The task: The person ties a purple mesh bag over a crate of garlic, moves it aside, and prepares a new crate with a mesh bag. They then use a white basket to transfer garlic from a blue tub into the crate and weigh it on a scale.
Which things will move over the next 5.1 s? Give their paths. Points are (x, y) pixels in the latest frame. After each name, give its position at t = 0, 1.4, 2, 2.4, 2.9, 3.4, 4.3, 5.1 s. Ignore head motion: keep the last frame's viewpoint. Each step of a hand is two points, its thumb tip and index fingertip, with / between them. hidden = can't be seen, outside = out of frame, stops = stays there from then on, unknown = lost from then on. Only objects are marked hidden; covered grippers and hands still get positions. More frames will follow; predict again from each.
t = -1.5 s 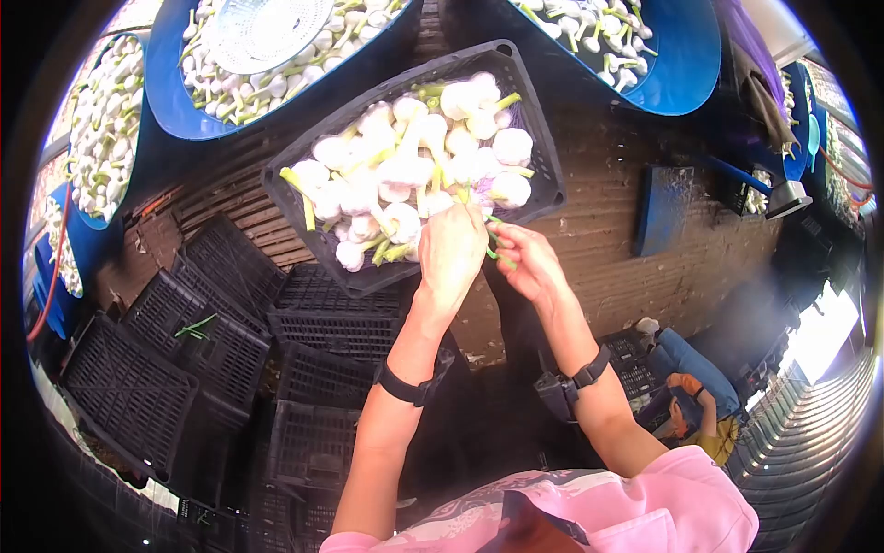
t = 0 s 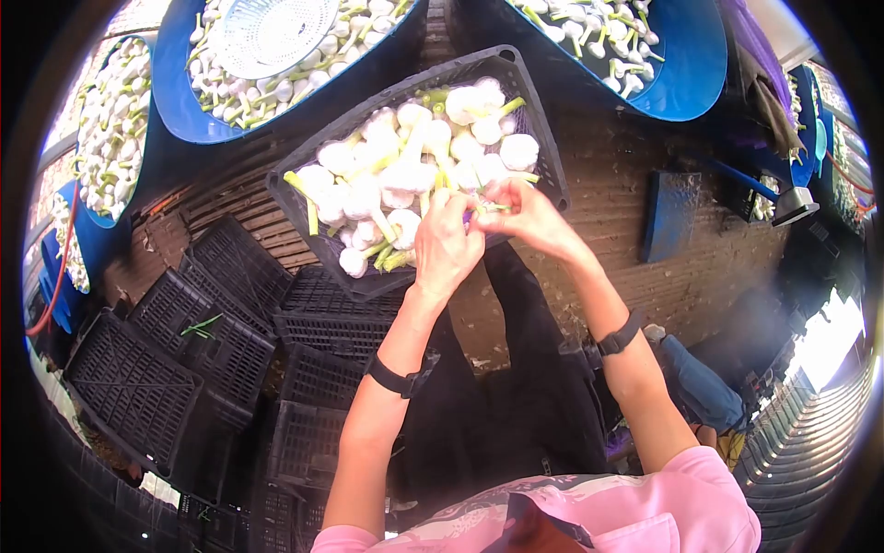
black crate of garlic: (417, 171) (417, 171) (416, 171) (421, 175) (424, 189) (415, 272) (446, 407) (429, 452)
purple mesh bag of garlic: (468, 217) (455, 230) stops
left hand: (478, 217)/(469, 207) (424, 197)/(434, 204) (332, 235)/(316, 231) (320, 234)/(316, 239) (329, 265)/(331, 271) (366, 370)/(376, 374) (447, 446)/(453, 445) (465, 465)/(466, 462)
right hand: (478, 211)/(487, 201) (492, 203)/(498, 208) (557, 150)/(573, 131) (534, 147)/(540, 142) (544, 128)/(555, 118) (513, 133)/(525, 113) (445, 374)/(456, 373) (396, 451)/(394, 447)

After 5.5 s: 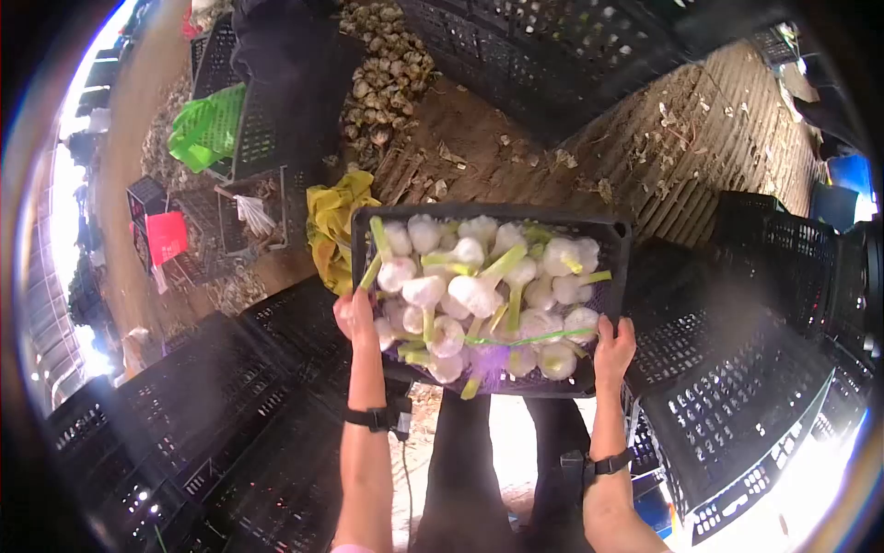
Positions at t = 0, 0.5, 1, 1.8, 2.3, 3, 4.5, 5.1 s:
black crate of garlic: (489, 299) (457, 158) (452, 148) (435, 160) (435, 160) (435, 160) (435, 160) hidden
bundle of black crates tied with green string: (145, 442) (145, 442) (145, 442) (145, 442) (145, 442) (145, 442) (160, 527) (161, 471)
left hand: (360, 288)/(367, 293) (371, 123)/(368, 128) (377, 113)/(369, 107) (384, 331)/(385, 330) (302, 405)/(308, 391) (636, 525)/(636, 503) outside outside
right hand: (603, 319)/(608, 329) (545, 233)/(555, 249) (517, 205)/(525, 217) (618, 296)/(602, 290) unknown

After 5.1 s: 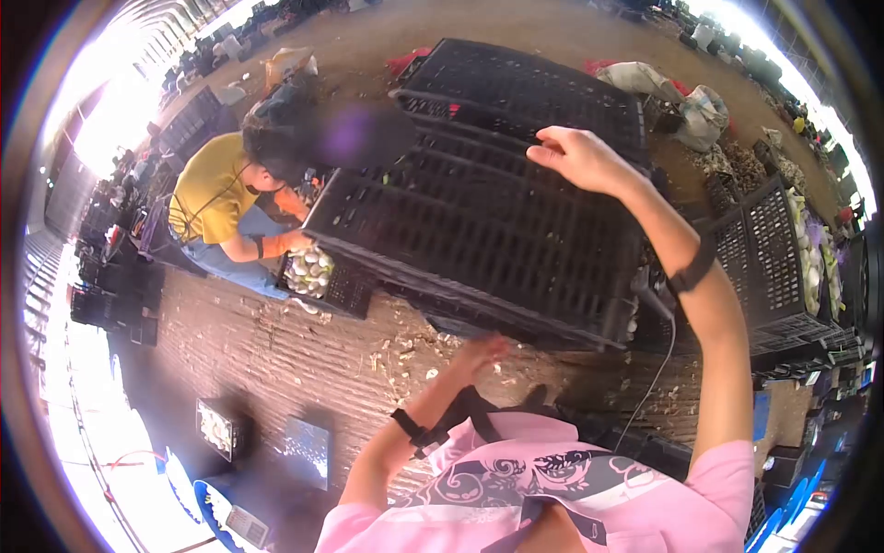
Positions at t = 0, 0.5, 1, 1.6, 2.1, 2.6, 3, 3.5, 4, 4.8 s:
bundle of black crates tied with green string: (497, 187) (547, 212) (604, 237) (498, 163) (500, 177) (499, 186) (503, 181) (516, 178) (618, 159) (606, 144)
left hand: (493, 332)/(501, 338) (447, 309)/(449, 315) (437, 241)/(435, 235) (325, 223)/(347, 211) (334, 241)/(348, 236) (328, 238)/(340, 229) (329, 235)/(344, 228) (330, 229)/(348, 227) (424, 239)/(396, 212) (425, 234)/(393, 208)
right hand: (532, 152)/(543, 140) (544, 176)/(572, 184) (731, 304)/(753, 278) (506, 98)/(505, 105) (452, 119)/(465, 135) (445, 151)/(476, 161) (429, 175)/(464, 181) (499, 137)/(490, 148) (736, 105)/(729, 105) (624, 103)/(621, 106)

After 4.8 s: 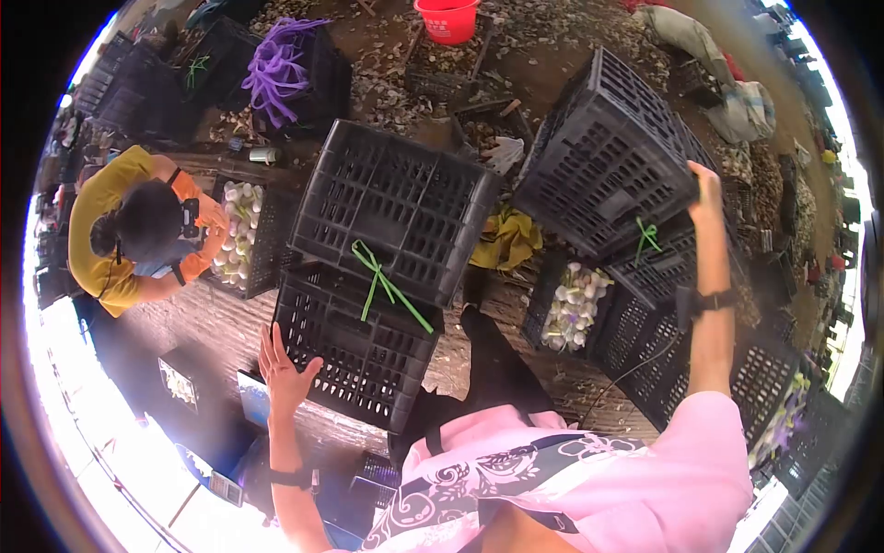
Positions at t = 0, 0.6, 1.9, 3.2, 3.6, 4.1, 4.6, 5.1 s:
bundle of black crates tied with green string: (628, 187) (558, 100) (474, 106) (502, 134) (502, 134) (502, 134) (502, 134) hidden
empty black crate: outside outside outside outside outside outside outside (494, 550)
left hand: (317, 359)/(272, 324) (319, 367)/(272, 326) (319, 386)/(272, 334) (318, 366)/(273, 330) (311, 358)/(281, 327) (362, 458)/(356, 443) (492, 525)/(508, 513) (471, 528)/(487, 538)
right hand: (690, 161)/(683, 161) (589, 76)/(589, 85) (507, 89)/(504, 86) (532, 328)/(531, 330) (482, 488)/(478, 489) (466, 538)/(454, 521) (464, 539)/(461, 526) (391, 526)/(389, 520)

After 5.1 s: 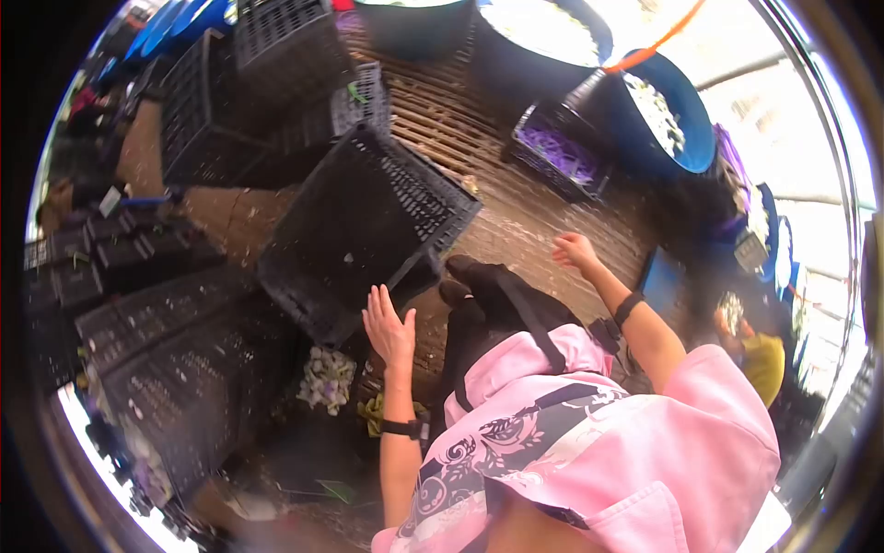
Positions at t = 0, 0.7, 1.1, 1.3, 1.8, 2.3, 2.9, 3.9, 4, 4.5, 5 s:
empty black crate: (366, 235) (337, 220) (334, 196) (291, 225) (267, 252) (358, 194) (336, 223) stops
empty purple mesh bag: hidden hidden hidden (572, 156) (578, 139) (620, 84) (458, 36) (315, 301) (312, 303) (351, 259) (335, 256)
left hand: (411, 311)/(382, 286) (420, 211)/(412, 212) (423, 186)/(415, 187) (383, 246)/(346, 234) (352, 269)/(321, 281) (424, 183)/(413, 189) (463, 88)/(447, 76) (292, 326)/(289, 326) (299, 309)/(295, 307) (363, 266)/(349, 276) (341, 246)/(333, 247)
right hand: (554, 238)/(553, 240) (602, 238)/(600, 242) (590, 170)/(589, 173) (573, 162)/(572, 164) (585, 140)/(590, 138) (634, 85)/(634, 85) (493, 3)/(491, 12) (312, 245)/(328, 243) (313, 268)/(329, 260) (340, 220)/(345, 224) (302, 232)/(317, 250)

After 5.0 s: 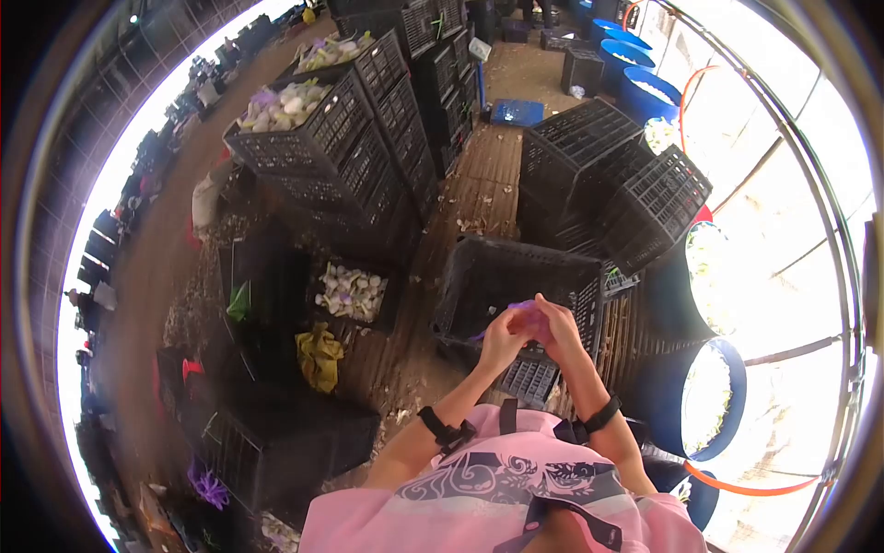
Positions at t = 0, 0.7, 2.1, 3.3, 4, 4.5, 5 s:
empty purple mesh bag: (526, 321) (548, 304) (558, 323) (519, 309) (465, 315) (513, 331) (493, 299)
left hand: (534, 324)/(528, 317) (510, 298)/(514, 295) (549, 348)/(543, 335) (489, 308)/(486, 310) (465, 275)/(462, 290) (493, 297)/(482, 300) (408, 268)/(411, 271)
right hand: (542, 295)/(528, 307) (616, 307)/(610, 311) (607, 278)/(597, 276) (572, 312)/(563, 313) (579, 305)/(593, 297) (566, 320)/(562, 321) (625, 299)/(619, 309)

